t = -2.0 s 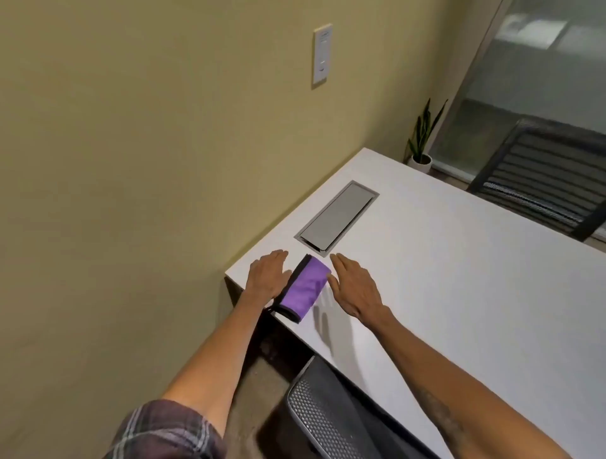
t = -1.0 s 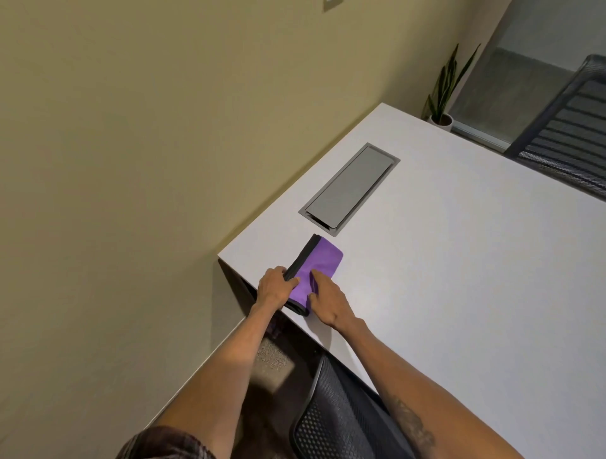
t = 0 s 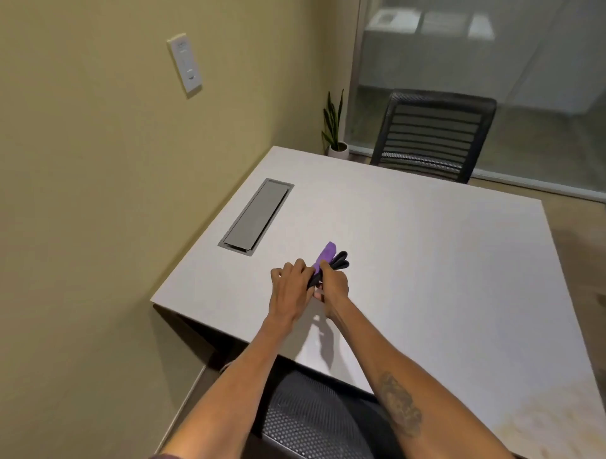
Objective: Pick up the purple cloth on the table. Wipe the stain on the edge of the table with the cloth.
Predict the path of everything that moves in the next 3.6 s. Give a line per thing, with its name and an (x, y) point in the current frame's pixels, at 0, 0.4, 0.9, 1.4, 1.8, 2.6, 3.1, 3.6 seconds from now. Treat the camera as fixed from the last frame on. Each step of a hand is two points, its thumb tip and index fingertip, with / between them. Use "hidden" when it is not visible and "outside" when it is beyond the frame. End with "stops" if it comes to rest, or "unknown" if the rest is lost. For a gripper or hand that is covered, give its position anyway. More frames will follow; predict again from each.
purple cloth with black trim: (325, 265) (439, 300) outside outside outside outside outside outside
left hand: (310, 281)/(311, 274) (402, 319)/(423, 308) outside outside (544, 409)/(527, 380) (477, 376)/(476, 350) (466, 372)/(469, 349) (473, 371)/(477, 349)
right hand: (322, 267)/(315, 273) (422, 294)/(418, 298) outside outside outside outside outside/(600, 386) outside/(596, 386)

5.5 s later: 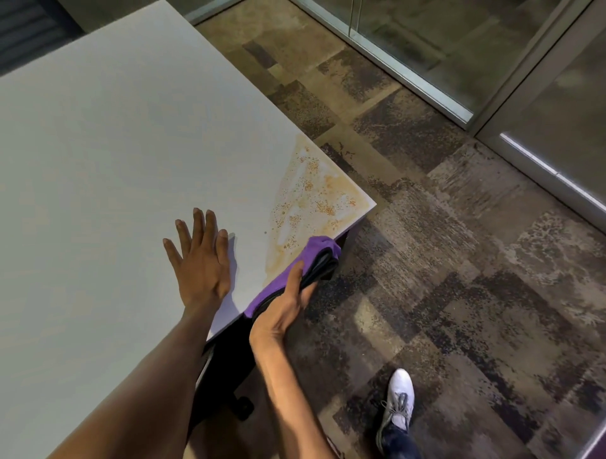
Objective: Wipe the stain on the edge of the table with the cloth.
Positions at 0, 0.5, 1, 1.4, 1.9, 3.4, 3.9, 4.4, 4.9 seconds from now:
purple cloth with black trim: hidden hidden (367, 192) (331, 141) (302, 135) (324, 167) (331, 201) (303, 175) (299, 197)

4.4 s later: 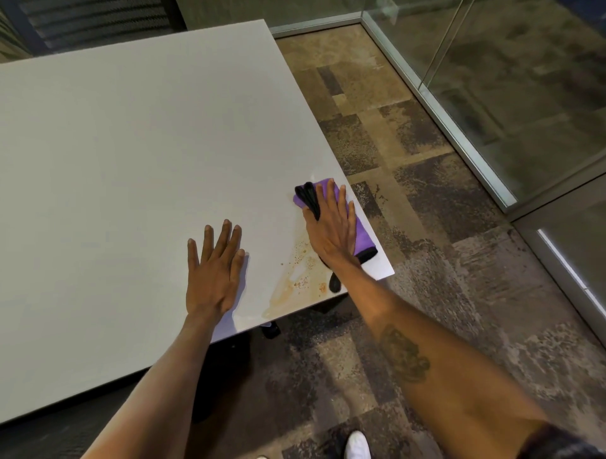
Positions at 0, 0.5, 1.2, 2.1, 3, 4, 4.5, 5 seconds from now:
purple cloth with black trim: (334, 222) (324, 243) (300, 254) (282, 299) (361, 284) (292, 308) (371, 281) (448, 289)
left hand: (238, 253)/(233, 227) (231, 254)/(225, 228) (209, 265)/(201, 241) (204, 265)/(198, 241) (208, 263)/(199, 241) (209, 264)/(202, 241) stops
right hand: (307, 208)/(323, 183) (297, 250)/(294, 217) (270, 243)/(285, 215) (255, 327)/(233, 299) (352, 308)/(320, 308) (293, 329)/(256, 332) (362, 302)/(334, 306) (425, 263)/(417, 245)

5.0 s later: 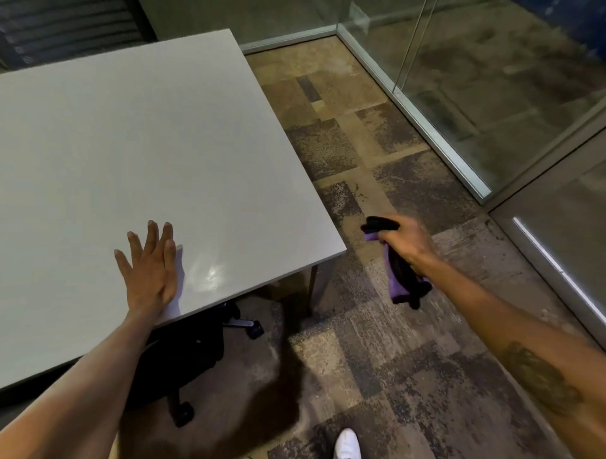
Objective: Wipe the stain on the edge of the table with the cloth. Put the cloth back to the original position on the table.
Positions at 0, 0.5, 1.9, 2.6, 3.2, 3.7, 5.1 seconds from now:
purple cloth with black trim: (398, 260) (335, 218) (237, 257) (214, 264) (74, 229) outside outside
left hand: (165, 244)/(163, 227) (166, 243)/(163, 225) (161, 242)/(165, 224) (129, 225)/(151, 238) outside outside outside
right hand: (375, 237)/(368, 221) (328, 189)/(335, 184) (200, 274)/(197, 249) (194, 235)/(195, 235) (66, 171)/(93, 171) outside outside

